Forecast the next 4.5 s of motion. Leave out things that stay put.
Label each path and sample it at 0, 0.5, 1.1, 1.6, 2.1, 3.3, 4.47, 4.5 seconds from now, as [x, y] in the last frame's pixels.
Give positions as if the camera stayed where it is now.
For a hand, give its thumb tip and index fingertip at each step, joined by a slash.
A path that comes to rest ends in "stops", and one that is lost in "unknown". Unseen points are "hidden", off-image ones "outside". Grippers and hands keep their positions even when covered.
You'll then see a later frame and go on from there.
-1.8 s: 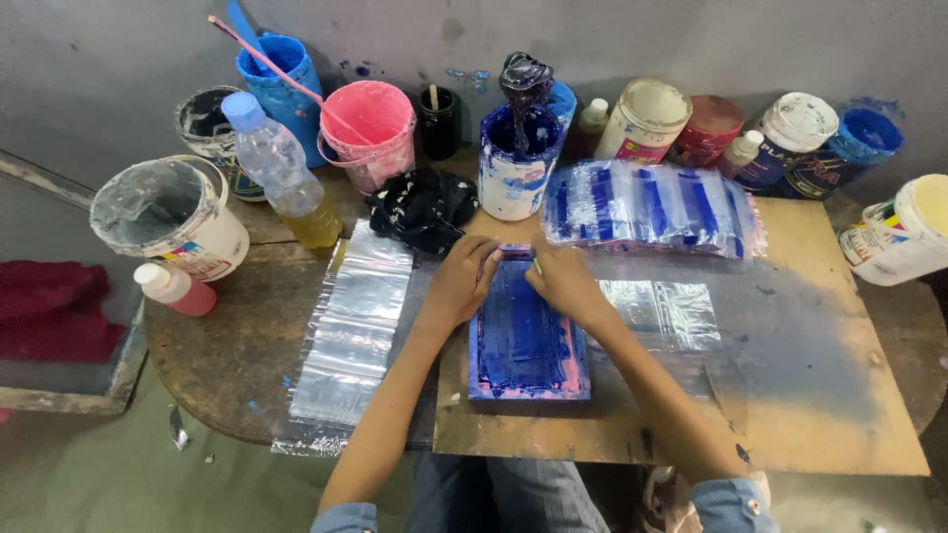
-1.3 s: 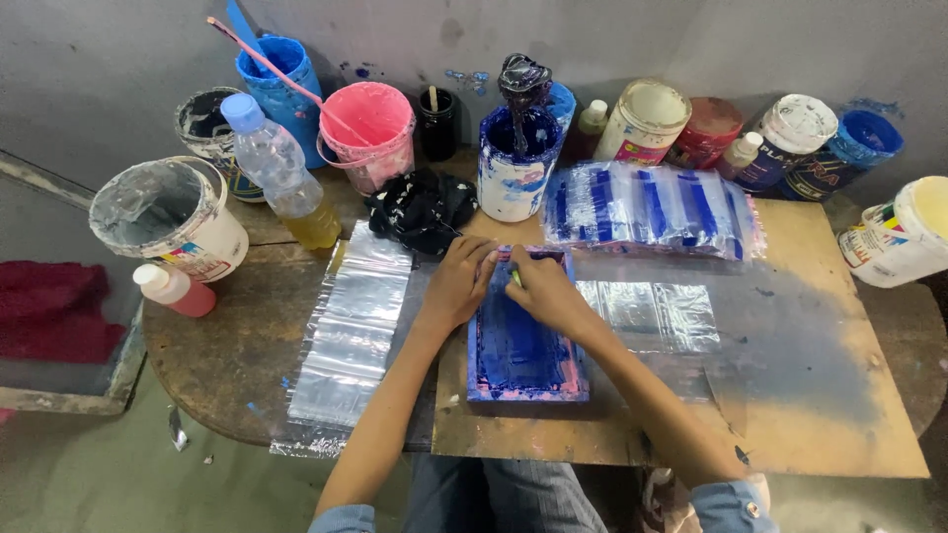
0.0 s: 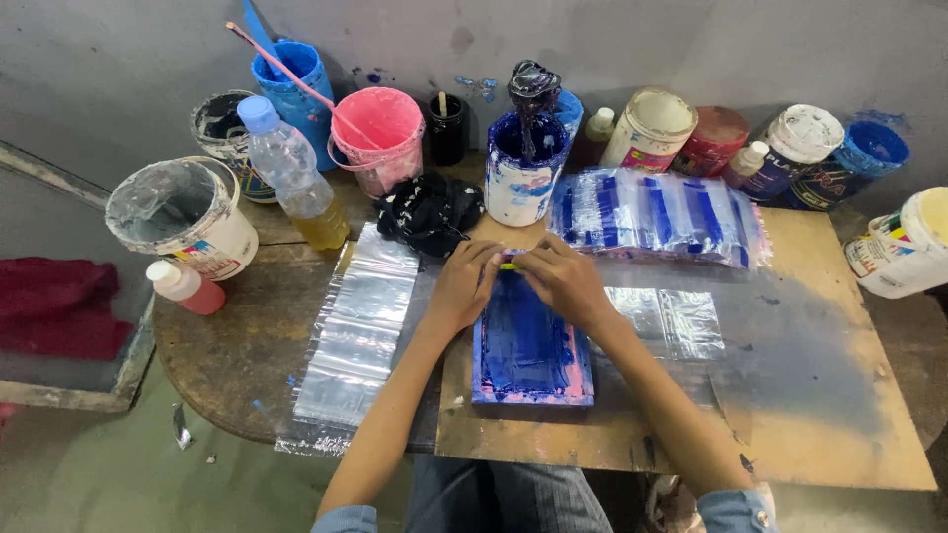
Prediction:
small yellow squeegee: [510, 266] [508, 277] [539, 296] [514, 297] [545, 306] [525, 329] [561, 372] [561, 372]
right hand: [524, 271]/[520, 263] [524, 279]/[510, 280] [553, 292]/[546, 294] [528, 297]/[514, 298] [559, 298]/[543, 305] [537, 324]/[521, 328] [577, 350]/[557, 363] [578, 352]/[557, 364]

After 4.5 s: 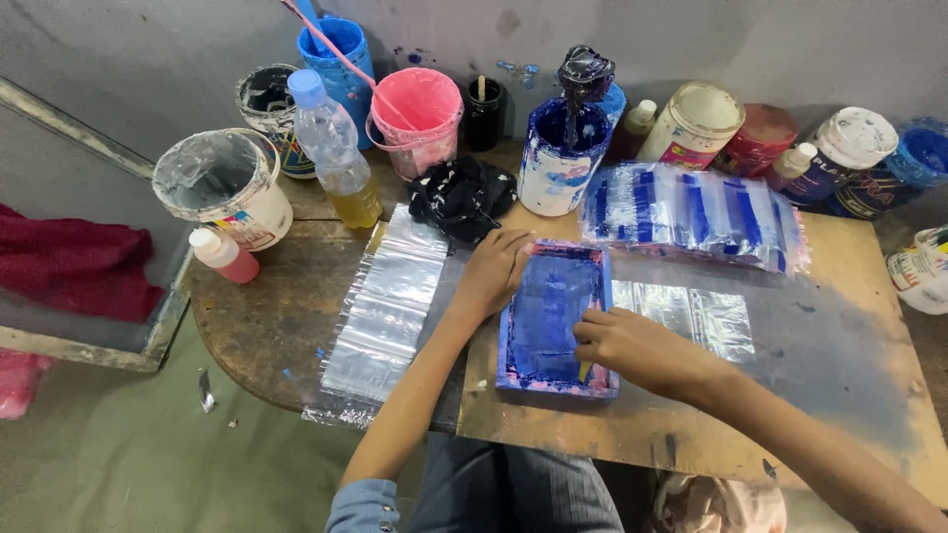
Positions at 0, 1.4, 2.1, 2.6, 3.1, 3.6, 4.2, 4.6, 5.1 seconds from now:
small yellow squeegee: [587, 366] [551, 354] [554, 321] [551, 308] [552, 296] [552, 275] [552, 256] [554, 247] [596, 242]
right hand: [605, 347]/[583, 358] [548, 355]/[544, 343] [548, 321]/[547, 310] [543, 307]/[546, 297] [546, 298]/[548, 286] [546, 274]/[549, 263] [548, 253]/[552, 245] [550, 248]/[555, 241] [599, 237]/[600, 220]

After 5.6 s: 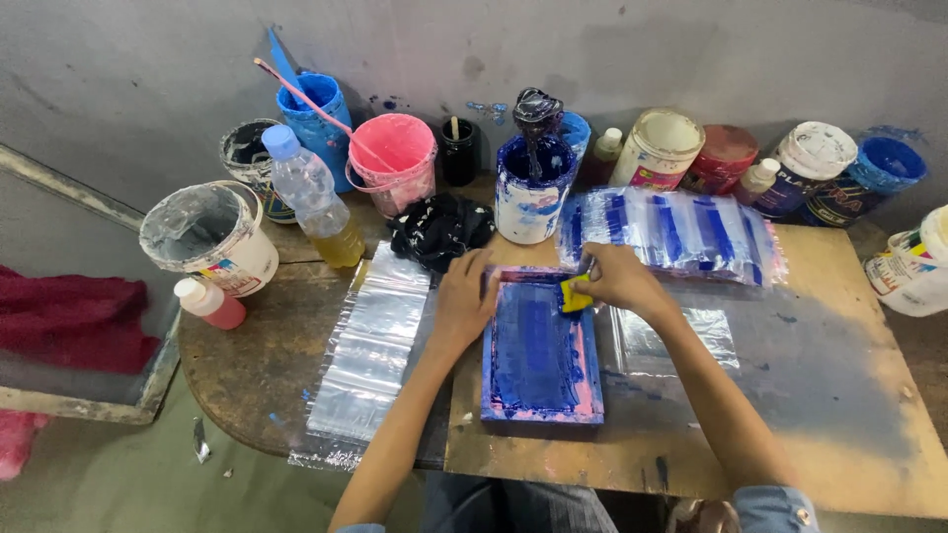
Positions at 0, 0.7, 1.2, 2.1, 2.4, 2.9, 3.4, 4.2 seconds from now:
left hand: [496, 275]/[490, 253] [496, 296]/[491, 275] [508, 304]/[492, 274] [497, 296]/[486, 270] [495, 294]/[485, 268] stops
right hand: [572, 286]/[578, 274] [616, 296]/[603, 280] [607, 312]/[598, 297] stops

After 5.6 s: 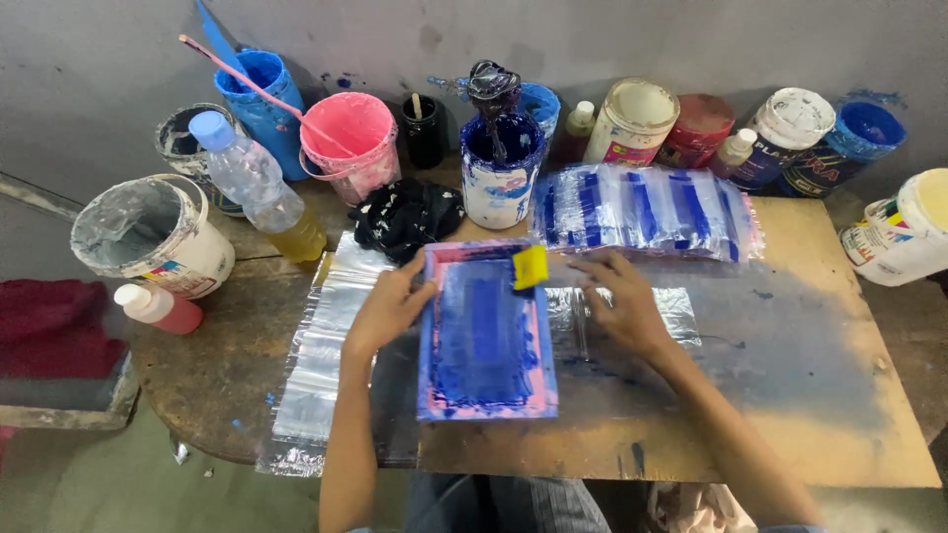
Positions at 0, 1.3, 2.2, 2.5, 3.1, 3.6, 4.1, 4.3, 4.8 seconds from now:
blue and pink screen-printing frame: [486, 330] [477, 327] [545, 332] stops
small yellow squeegee: [529, 266] [517, 256] [583, 280] [586, 280] [587, 281] [584, 281] [579, 285] [579, 286] [580, 276]
left hand: [442, 290]/[434, 257] [424, 285]/[414, 255] [495, 288]/[485, 255] stops
right hand: [580, 282]/[570, 265] [584, 286]/[563, 267] [593, 272]/[581, 254] [595, 275]/[587, 255] [601, 271]/[586, 251] [596, 276]/[583, 258] [591, 279]/[578, 261] [587, 279]/[575, 263] [596, 272]/[591, 251]

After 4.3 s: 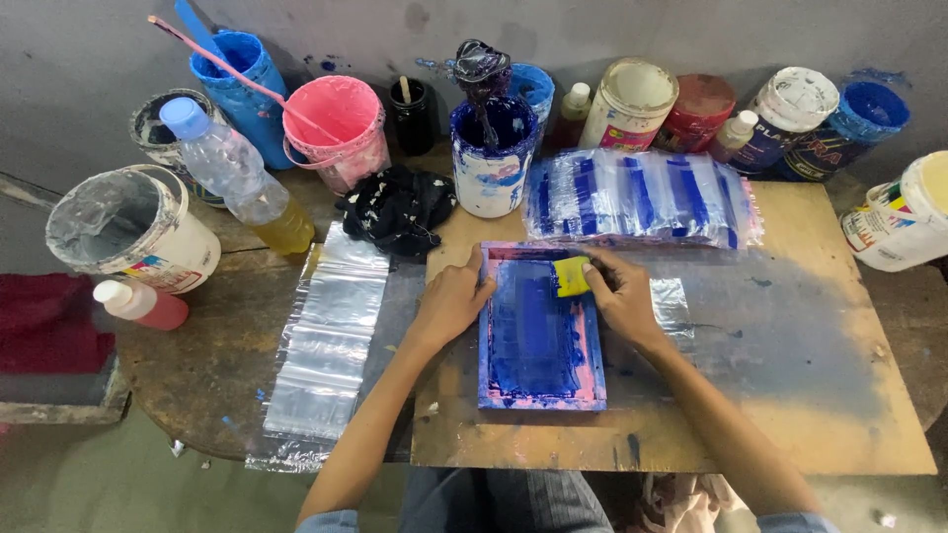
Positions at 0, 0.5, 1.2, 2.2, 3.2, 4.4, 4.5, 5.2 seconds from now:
small yellow squeegee: [573, 275] [574, 265] [573, 257] [547, 260] [540, 260] stops
left hand: [490, 280]/[477, 250] [491, 282]/[476, 251] [496, 284]/[478, 253] [501, 276]/[496, 244] [498, 274]/[486, 248] stops
right hand: [581, 269]/[570, 252] [591, 262]/[586, 240] [582, 261]/[576, 244] [562, 264]/[554, 260] [555, 265]/[550, 264] stops

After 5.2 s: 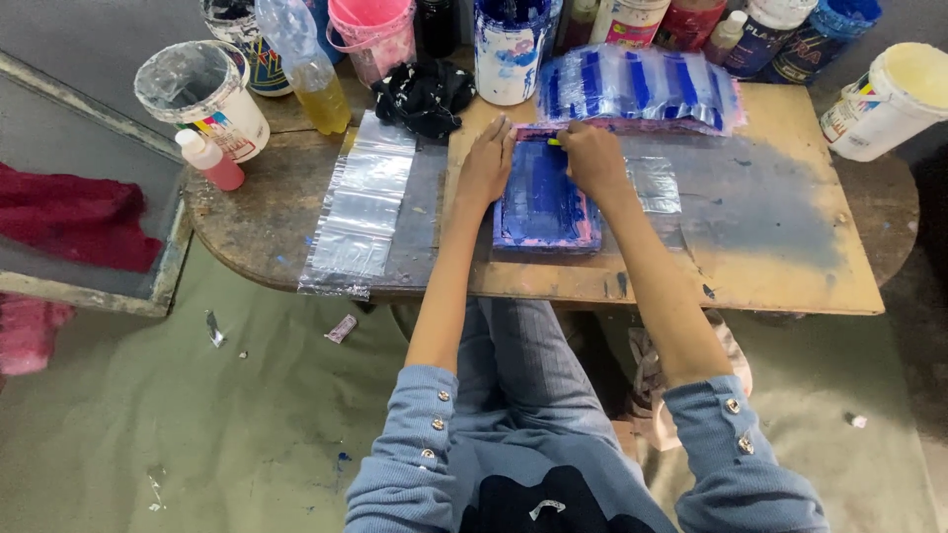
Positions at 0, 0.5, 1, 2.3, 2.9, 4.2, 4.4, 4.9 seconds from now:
small yellow squeegee: [555, 142] [550, 152] [546, 137] [541, 165] [523, 155] [531, 148] [525, 156] [537, 167]
left hand: [515, 131]/[510, 119] [513, 131]/[510, 120] [514, 132]/[512, 121] [522, 124]/[511, 134] [520, 123]/[510, 127] [513, 192]/[510, 120] stops
right hand: [566, 143]/[559, 144] [569, 154]/[558, 154] [560, 138]/[553, 137] [564, 166]/[547, 171] [542, 153]/[524, 155] [557, 137]/[538, 146] [542, 142]/[523, 154] [563, 160]/[539, 167]

